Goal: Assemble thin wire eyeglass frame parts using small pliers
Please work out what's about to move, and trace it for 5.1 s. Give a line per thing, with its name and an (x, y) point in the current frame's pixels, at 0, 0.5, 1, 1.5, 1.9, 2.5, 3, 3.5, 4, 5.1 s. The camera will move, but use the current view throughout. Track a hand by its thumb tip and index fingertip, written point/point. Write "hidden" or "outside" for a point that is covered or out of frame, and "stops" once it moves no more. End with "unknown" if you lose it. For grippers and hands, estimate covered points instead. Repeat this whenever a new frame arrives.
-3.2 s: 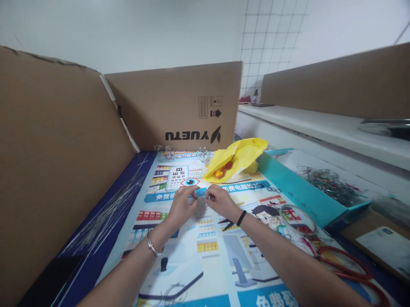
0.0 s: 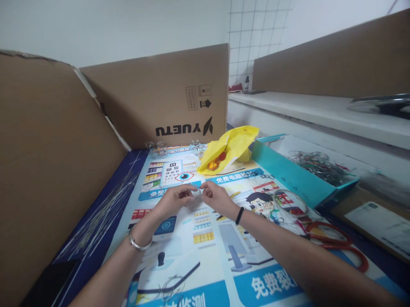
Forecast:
small silver wire frame piece: (196, 197) (196, 196) (195, 196) (193, 198) (191, 199) (189, 200) (189, 199) (189, 198) (189, 203) (190, 207)
left hand: (193, 199)/(196, 191) (192, 196)/(193, 192) (193, 195)/(192, 191) (192, 195)/(191, 192) (191, 196)/(192, 192) (189, 198)/(189, 195) (188, 198)/(187, 193) (188, 199)/(187, 194) (188, 205)/(186, 201) (187, 210)/(186, 207)
right hand: (204, 196)/(201, 190) (204, 196)/(202, 190) (205, 196)/(202, 188) (201, 201)/(196, 200) (198, 214)/(189, 210) (197, 218)/(189, 214) (196, 218)/(190, 215) (192, 222)/(188, 219) (180, 235)/(184, 225) (178, 246)/(179, 221)

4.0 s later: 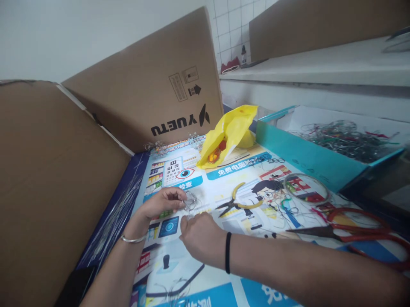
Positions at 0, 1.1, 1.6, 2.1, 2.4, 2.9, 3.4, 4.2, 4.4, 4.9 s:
small silver wire frame piece: (188, 202) (190, 206) (190, 207) (188, 209) (187, 212) (188, 210) (189, 208) stops
left hand: (185, 206)/(185, 201) (185, 211)/(185, 208) (182, 211)/(182, 209) (173, 209)/(174, 205) (174, 213)/(175, 208) (177, 212)/(178, 208) (181, 211)/(181, 210) (181, 210)/(181, 211) (181, 210)/(181, 213) (179, 213)/(180, 215)
right hand: (183, 236)/(186, 225) (182, 247)/(181, 222) (209, 207)/(205, 210) (203, 213)/(197, 215) (197, 217)/(189, 214) (199, 216)/(192, 215) (201, 215)/(196, 217) (199, 215)/(197, 215) (198, 214)/(196, 217) (202, 214)/(200, 217)

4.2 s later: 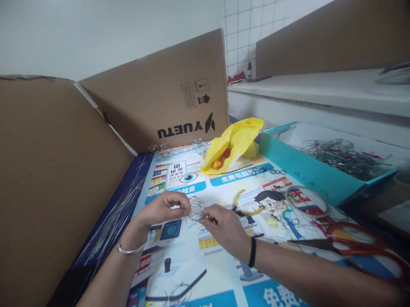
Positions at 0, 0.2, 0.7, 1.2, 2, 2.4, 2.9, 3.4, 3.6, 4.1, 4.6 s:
small silver wire frame piece: (196, 210) (196, 209) (197, 209) (194, 209) (193, 211) (193, 212) (193, 216) (197, 226) (195, 225) (196, 228) (198, 221)
left hand: (189, 213)/(187, 214) (189, 213)/(188, 216) (188, 215)/(188, 218) (186, 213)/(186, 216) (185, 214)/(184, 217) (185, 216)/(184, 219) (181, 217)/(182, 219) (188, 226)/(188, 226) (186, 228)/(187, 227) (185, 230)/(187, 227) (189, 222)/(190, 219)
right hand: (203, 220)/(201, 220) (203, 219)/(200, 222) (207, 219)/(205, 222) (203, 216)/(200, 216) (204, 220)/(200, 219) (206, 219)/(200, 221) (210, 217)/(203, 218) (203, 222)/(200, 219) (206, 225)/(202, 220) (210, 226)/(207, 222) (208, 211)/(206, 205)

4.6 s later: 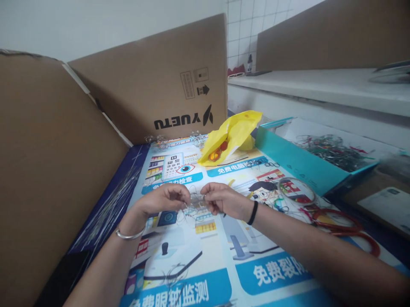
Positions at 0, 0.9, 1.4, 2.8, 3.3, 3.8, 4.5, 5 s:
small silver wire frame piece: (195, 207) (199, 204) (201, 205) (202, 206) (202, 206) (207, 202) (207, 202) (207, 195)
left hand: (187, 208)/(187, 206) (186, 210)/(190, 213) (188, 212)/(192, 215) (190, 212)/(193, 216) (190, 213)/(193, 217) (191, 212)/(198, 219) (191, 212)/(197, 220) (201, 211)/(201, 213)
right hand: (205, 198)/(203, 194) (206, 193)/(204, 187) (205, 192)/(202, 192) (204, 191)/(204, 192) (204, 192)/(204, 193) (203, 191)/(204, 194) (203, 191)/(205, 196) (206, 186)/(207, 190)

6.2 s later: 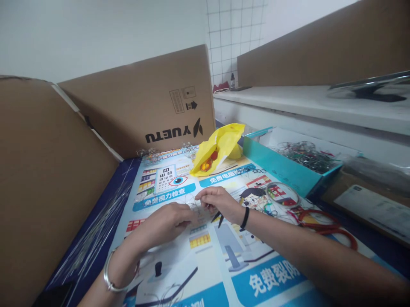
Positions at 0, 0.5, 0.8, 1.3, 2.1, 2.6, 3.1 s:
small silver wire frame piece: (201, 214) (200, 211) (200, 212) (195, 213) (193, 211) (189, 205) (189, 204)
left hand: (185, 223)/(193, 229) (187, 220)/(194, 228) (187, 221)/(194, 228) (184, 216)/(193, 222) (184, 213)/(193, 216) (183, 204)/(189, 203) (187, 199)/(189, 196)
right hand: (203, 199)/(197, 200) (202, 200)/(197, 200) (202, 199)/(197, 200) (199, 214)/(192, 197) (196, 216)/(193, 192) (184, 217)/(193, 196) (186, 216)/(189, 203)

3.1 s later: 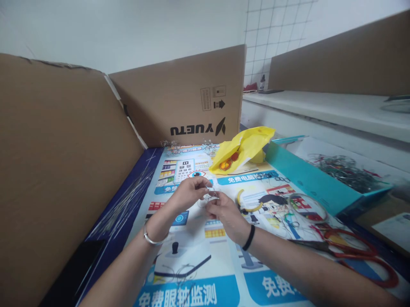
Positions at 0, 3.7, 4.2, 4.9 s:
small silver wire frame piece: (209, 197) (227, 191) stops
right hand: (206, 207)/(209, 195) (212, 194)/(211, 191) (215, 204)/(210, 191) (235, 198)/(238, 201)

